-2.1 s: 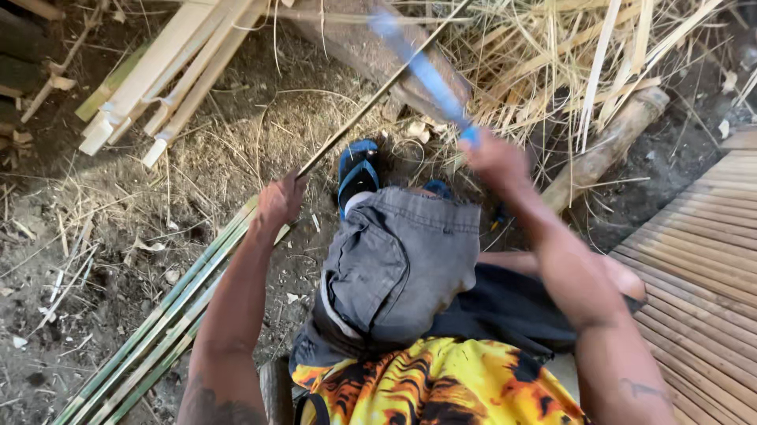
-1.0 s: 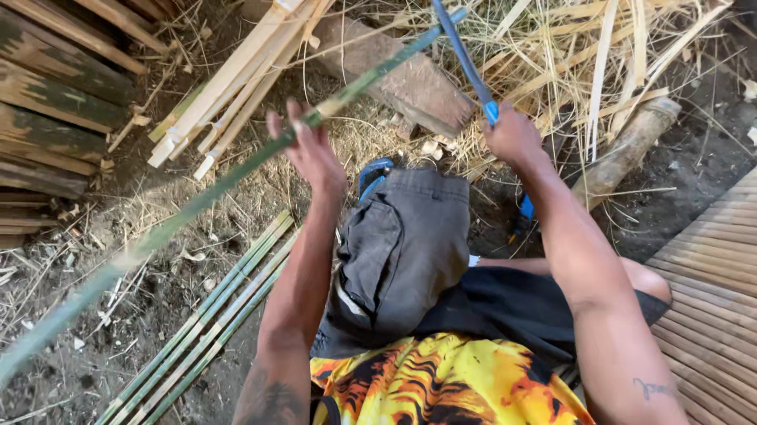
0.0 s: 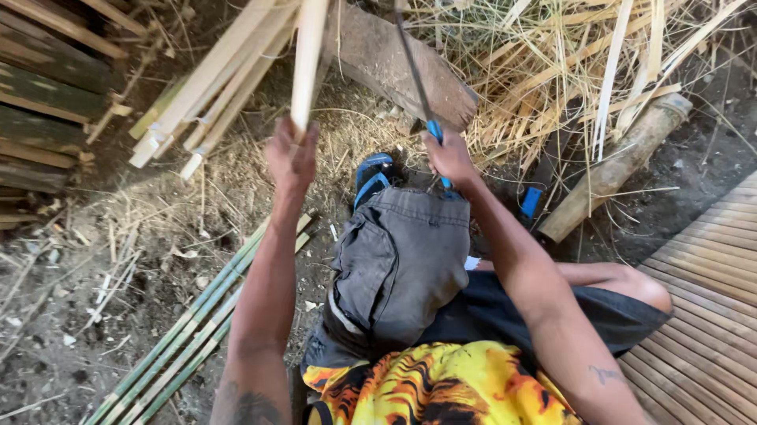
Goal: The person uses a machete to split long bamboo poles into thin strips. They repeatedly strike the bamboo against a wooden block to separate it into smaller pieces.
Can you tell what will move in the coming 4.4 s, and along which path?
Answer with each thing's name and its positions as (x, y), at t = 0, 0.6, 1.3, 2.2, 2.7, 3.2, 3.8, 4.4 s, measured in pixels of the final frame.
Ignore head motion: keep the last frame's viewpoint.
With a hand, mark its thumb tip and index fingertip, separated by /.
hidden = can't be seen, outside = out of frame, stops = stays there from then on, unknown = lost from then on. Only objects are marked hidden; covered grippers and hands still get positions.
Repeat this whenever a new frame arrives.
blue-handled machete: (418, 83) (484, 89) (434, 72) (416, 102) (384, 124) (376, 144) (424, 82) (384, 152)
long green bamboo strip: (311, 29) (410, 83) (355, 153) (323, 179) (347, 145) (333, 162) stops
left hand: (311, 122)/(299, 124) (377, 126)/(377, 116) (344, 171)/(342, 174) (297, 212)/(293, 212) (345, 153)/(338, 152) (323, 175)/(317, 183) (334, 170)/(325, 174) (323, 181)/(314, 185)
right hand: (423, 136)/(423, 139) (484, 156)/(495, 155) (466, 116)/(488, 117) (466, 137)/(476, 123) (431, 166)/(448, 162) (429, 177)/(446, 170) (461, 136)/(473, 143) (445, 173)/(462, 168)

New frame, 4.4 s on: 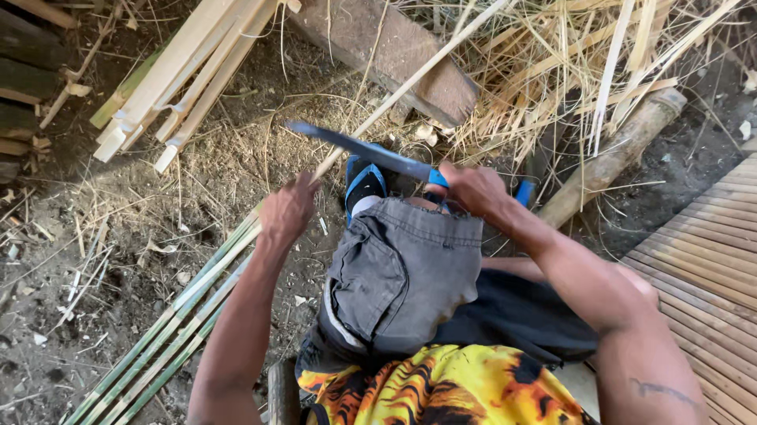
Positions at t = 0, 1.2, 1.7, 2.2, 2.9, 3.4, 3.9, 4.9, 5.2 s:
blue-handled machete: (376, 153) (356, 158) (451, 67) (549, 39) (473, 63) (545, 35) (525, 39) (434, 62) (501, 50)
long green bamboo strip: (324, 165) (321, 166) (387, 103) (300, 179) (312, 177) (297, 190) (298, 193) (299, 194) (315, 178)
left hand: (312, 185)/(302, 188) (319, 179)/(311, 190) (385, 120)/(378, 106) (295, 192)/(293, 201) (309, 187)/(299, 192) (275, 208)/(269, 212) (297, 196)/(295, 204) (285, 213)/(286, 198) (326, 192)/(308, 168)
right hand: (441, 178)/(458, 172) (421, 188)/(434, 180) (470, 119)/(484, 130) (554, 76)/(570, 88) (488, 113)/(506, 120) (551, 84)/(567, 92) (521, 89)/(537, 97) (472, 124)/(484, 126) (513, 103)/(534, 108)

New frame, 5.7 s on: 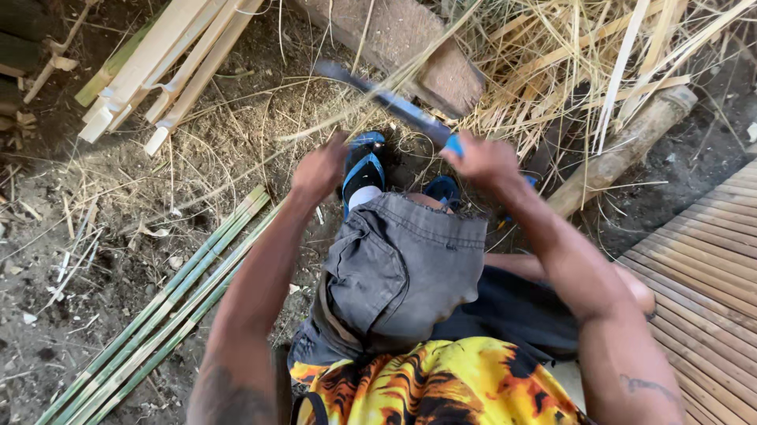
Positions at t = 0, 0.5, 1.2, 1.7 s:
blue-handled machete: (400, 106) (390, 105) (373, 135) (410, 89)
long green bamboo strip: (328, 159) (321, 178) (318, 176) (311, 174)
left hand: (339, 153)/(339, 145) (333, 165)/(333, 182) (336, 162)/(330, 161) (321, 173)/(318, 175)
right hand: (450, 149)/(467, 145) (437, 160)/(453, 159) (419, 180)/(441, 170) (455, 146)/(474, 149)

